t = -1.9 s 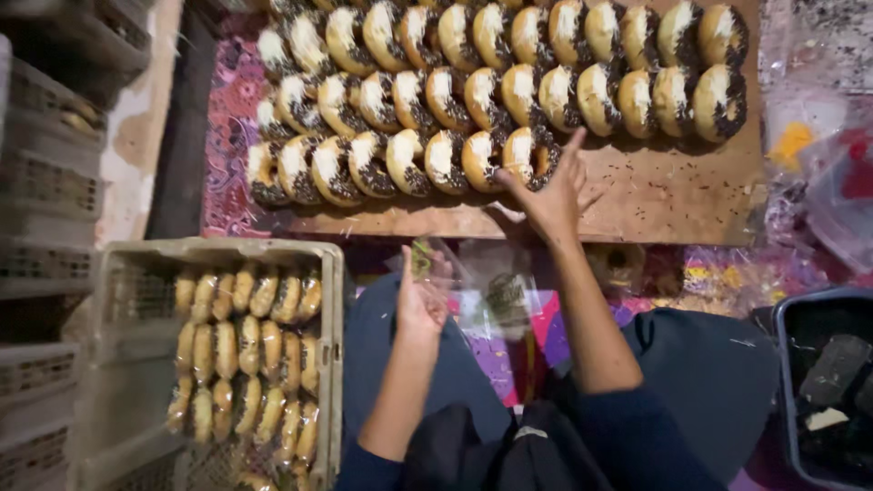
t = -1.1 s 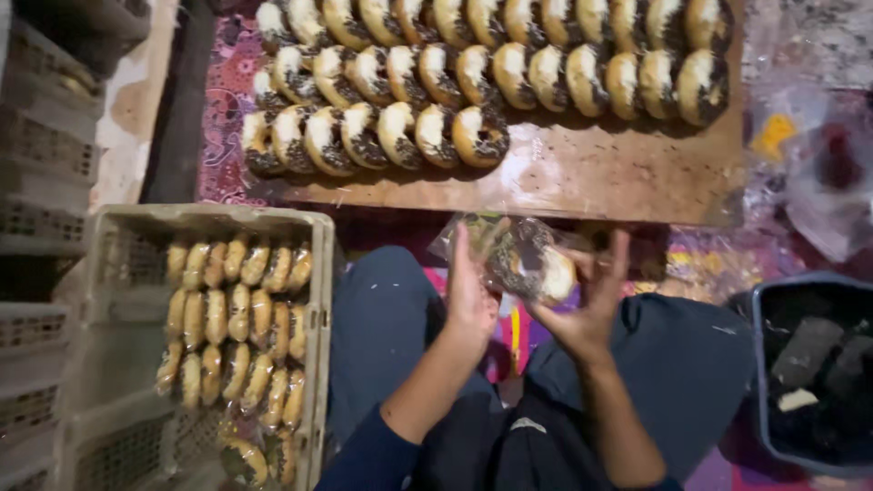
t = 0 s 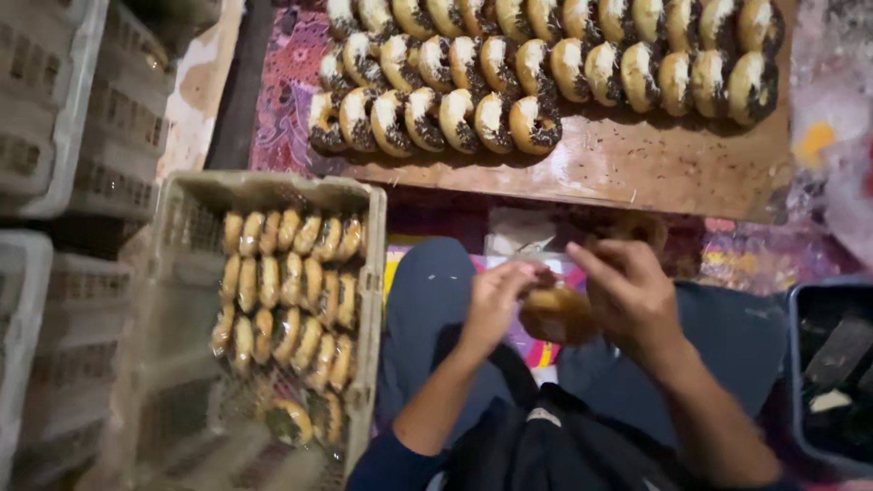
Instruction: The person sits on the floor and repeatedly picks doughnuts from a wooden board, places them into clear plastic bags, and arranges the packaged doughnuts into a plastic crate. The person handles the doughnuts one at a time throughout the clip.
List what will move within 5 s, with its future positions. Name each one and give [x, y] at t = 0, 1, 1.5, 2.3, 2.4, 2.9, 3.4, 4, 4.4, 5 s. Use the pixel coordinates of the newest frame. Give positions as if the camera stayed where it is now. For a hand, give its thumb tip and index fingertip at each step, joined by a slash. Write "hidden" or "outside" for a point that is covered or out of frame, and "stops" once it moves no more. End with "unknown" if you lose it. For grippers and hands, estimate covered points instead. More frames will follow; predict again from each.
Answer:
doughnut with chocolate sprinkles and white topping: [557, 315] [454, 294] [459, 313] [584, 241] [496, 272] [228, 427] [272, 413] [286, 417] [291, 413] [299, 408]
clear plastic bag with green print: [552, 303] [455, 292] [463, 311] [577, 237] [490, 268] [222, 432] [267, 419] [282, 421] [290, 416] [303, 408]
doughnut wrapped in clear plastic: [633, 229] [633, 229] [633, 229] [569, 220] [471, 245] [201, 429] [241, 418] [261, 418] [264, 413] [270, 406]
left hand: [529, 269]/[546, 270] [428, 304]/[428, 300] [440, 323]/[438, 319] [585, 250]/[532, 211] [495, 286]/[444, 229] [238, 443]/[166, 422] [285, 410]/[222, 412] [276, 399]/[227, 413] [272, 386]/[249, 375] [314, 345]/[291, 328]
right hand: [584, 292]/[575, 264] [486, 289]/[479, 286] [497, 305]/[500, 296] [615, 242]/[602, 217] [590, 253]/[574, 221] [580, 244]/[573, 226] [608, 237]/[590, 227] [629, 233]/[609, 225] [632, 226]/[612, 228] [628, 248]/[613, 248]

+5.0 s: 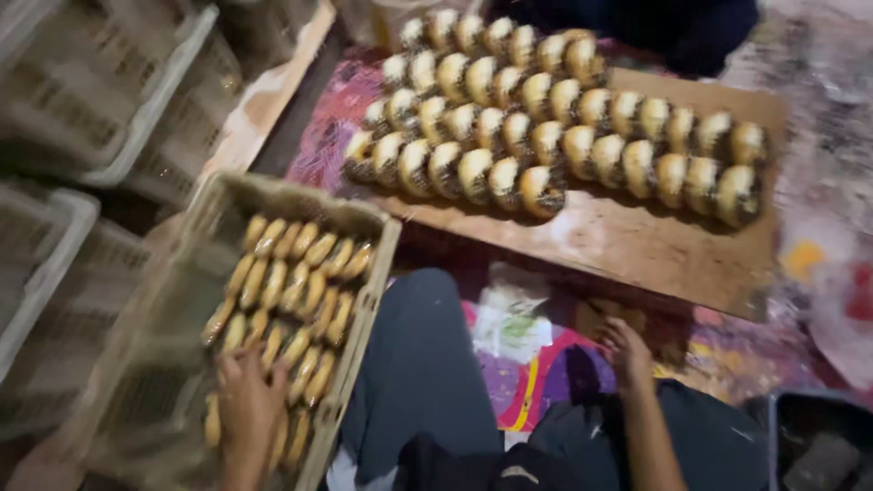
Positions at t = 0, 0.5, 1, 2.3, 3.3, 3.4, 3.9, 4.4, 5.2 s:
doughnut with chocolate sprinkles and white topping: [542, 191] [542, 191] [542, 191] [585, 218] [563, 317] [565, 321] [598, 397] [522, 372] [441, 346]
clear plastic bag with green print: [514, 316] [527, 325] [524, 316] [429, 292] [560, 307] [566, 312] [609, 382] [530, 363] [445, 342]
left hand: [287, 362]/[269, 341] [514, 308]/[496, 295] [513, 311]/[495, 294] [417, 262]/[438, 267] [564, 309]/[571, 306] [569, 312]/[577, 312] [587, 345]/[601, 347] [578, 442]/[587, 436] [415, 360]/[413, 363]
right hand: [611, 326]/[598, 322] [512, 358]/[568, 322] [519, 347]/[565, 324] [580, 233]/[637, 175] [585, 353]/[675, 307] [616, 357]/[678, 326] [655, 366]/[655, 352] [684, 380]/[641, 342] [476, 357]/[474, 357]

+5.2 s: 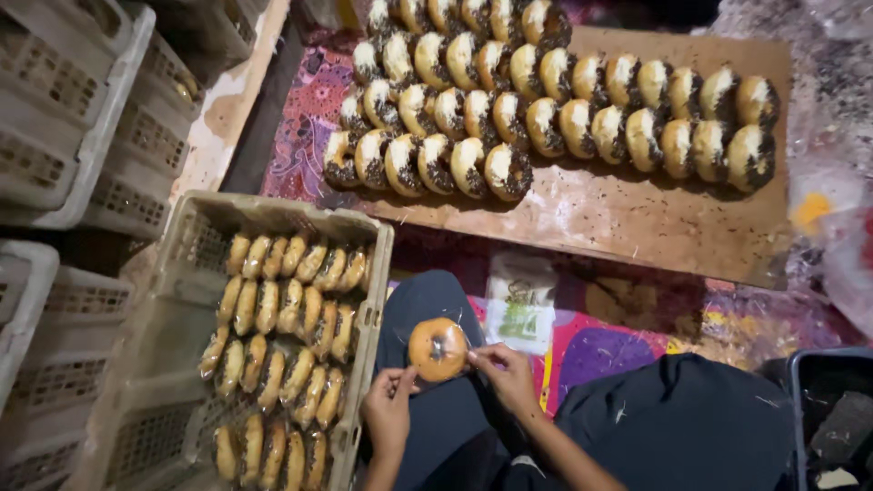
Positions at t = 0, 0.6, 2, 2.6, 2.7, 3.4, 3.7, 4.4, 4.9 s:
doughnut with chocolate sprinkles and white topping: [438, 349] [606, 322] [630, 325] stops
doughnut with chocolate sprinkles and white topping: [507, 172] [507, 172] [544, 210] [556, 289] [553, 309] [605, 362] [597, 406] [572, 447] [465, 355]
clear plastic bag with green print: [441, 349] [607, 322] [629, 325] stops
clear plastic bag with green print: [521, 306] [512, 313] [435, 298] [481, 277] [498, 284] [599, 356] [598, 393] [569, 440] [466, 359]
left hand: [413, 371]/[411, 374] [504, 332]/[495, 304] [410, 284]/[432, 279] [446, 261]/[472, 250] [456, 270]/[484, 260] [588, 345]/[600, 342] [585, 363]/[591, 360] [518, 371]/[573, 357] [439, 376]/[435, 374]
right hand: [475, 358]/[473, 358] [627, 328]/[661, 323] [570, 232]/[588, 175] [556, 320]/[633, 261] [554, 349]/[635, 290] [638, 375]/[644, 350] [644, 371]/[636, 354] [572, 444]/[569, 419] [503, 367]/[504, 368]

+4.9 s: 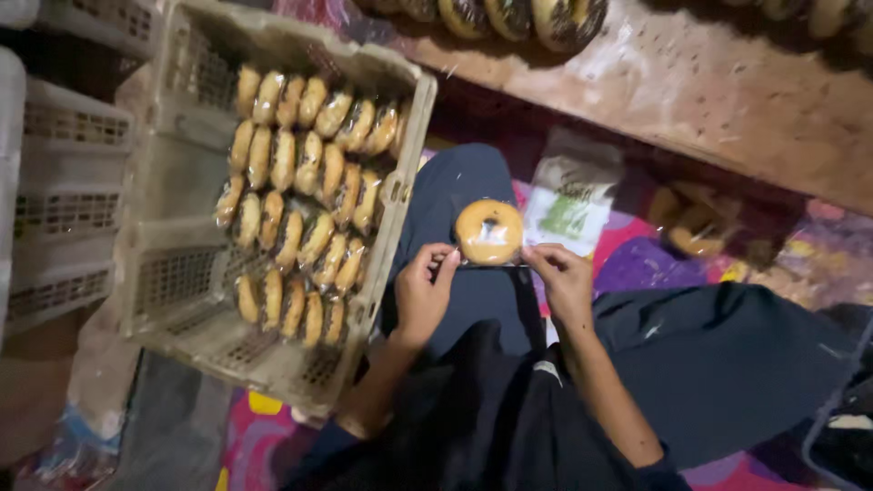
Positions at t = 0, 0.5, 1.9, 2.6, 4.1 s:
doughnut with chocolate sprinkles and white topping: [488, 232] [668, 212] [694, 194] stops
doughnut with chocolate sprinkles and white topping: [569, 16] [569, 16] [567, 39] [619, 175] [652, 315]
clear plastic bag with green print: [488, 237] [668, 212] [694, 194] stops
clear plastic bag with green print: [569, 198] [569, 198] [454, 181] [525, 137] hidden
left hand: [455, 252]/[450, 248] [551, 249]/[546, 205] [424, 149]/[452, 153] [475, 104]/[512, 83] [644, 338]/[658, 311]
right hand: [530, 247]/[530, 248] [688, 217]/[713, 213] [552, 66]/outside [605, 211]/[754, 117] [507, 271]/[501, 271]

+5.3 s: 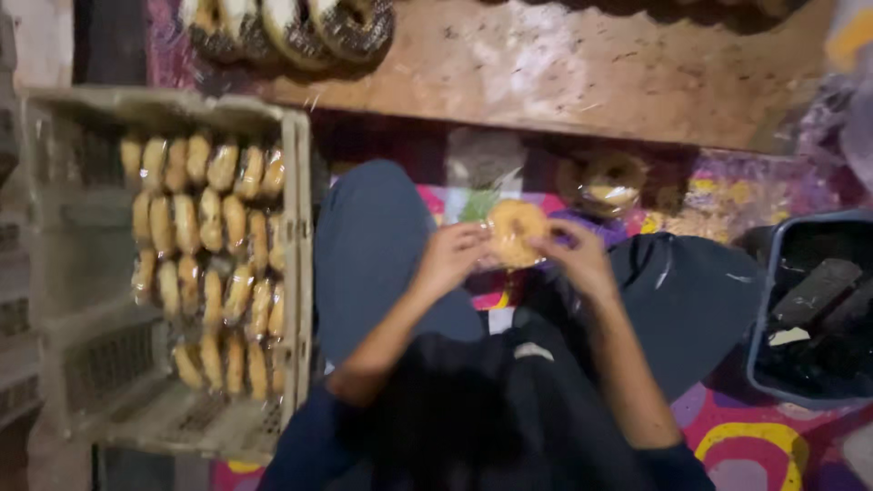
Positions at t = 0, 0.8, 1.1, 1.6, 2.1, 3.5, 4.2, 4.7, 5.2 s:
doughnut with chocolate sprinkles and white topping: [608, 181] [82, 365] [109, 319] [122, 310] hidden [150, 302] stops
doughnut with chocolate sprinkles and white topping: [517, 233] [150, 340] [144, 310] [159, 307] hidden [169, 308] stops
clear plastic bag with green print: [608, 181] [82, 365] [109, 319] [122, 310] hidden [150, 302] stops
clear plastic bag with green print: [510, 237] [150, 340] [144, 310] [159, 307] hidden [169, 308] stops
left hand: [487, 246]/[490, 233] [174, 360]/[60, 344] [137, 324]/[85, 296] [176, 323]/[112, 289] [174, 267]/[122, 252] [223, 245]/[189, 223] [196, 191]/[143, 169] [406, 190]/[401, 152] [480, 188]/[482, 170]
right hand: [537, 242]/[541, 230] [479, 238]/[475, 211] [488, 222]/[488, 200] [508, 226]/[505, 212] [523, 226]/[520, 215] [478, 236]/[479, 217] [235, 194]/[203, 165] [475, 211]/[482, 188] [502, 224]/[515, 187]

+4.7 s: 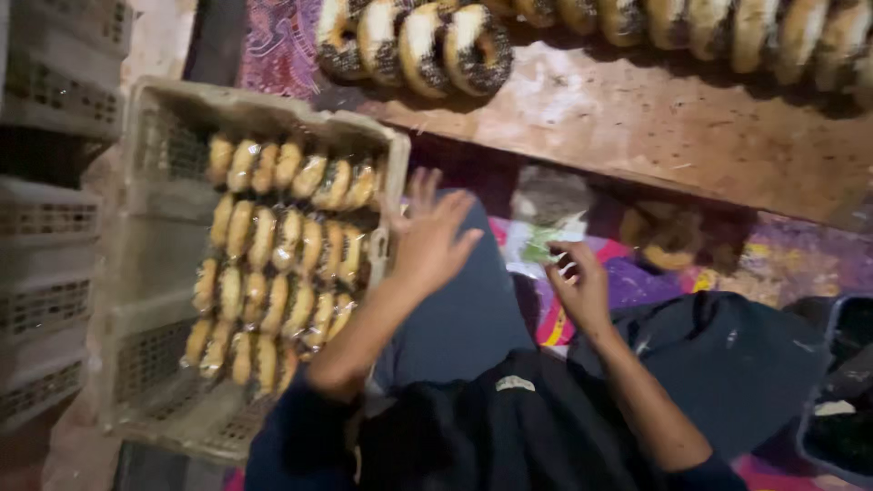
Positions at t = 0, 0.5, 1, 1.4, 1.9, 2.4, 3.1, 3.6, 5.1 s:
doughnut with chocolate sprinkles and white topping: [476, 50] [476, 50] [476, 50] [476, 50] [513, 56] [590, 93] [647, 238] [689, 354] [627, 235]
clear plastic bag with green print: [546, 225] [545, 220] [527, 219] [498, 214] [423, 197] [481, 173] [646, 227] [696, 342] [623, 239]
left hand: [470, 240]/[463, 202] [524, 225]/[525, 207] [517, 230]/[513, 183] [504, 196]/[452, 156] [379, 171]/[424, 142] [420, 160]/[458, 133] [646, 223]/[660, 223] [676, 322]/[673, 288] [529, 286]/[535, 252]
right hand: [539, 260]/[545, 236] [551, 264]/[566, 228] [518, 208]/[517, 192] [510, 237]/[520, 182] [488, 94]/outside [557, 127]/[682, 59] [658, 318]/[822, 262] [739, 309]/[741, 291] [625, 237]/[642, 226]

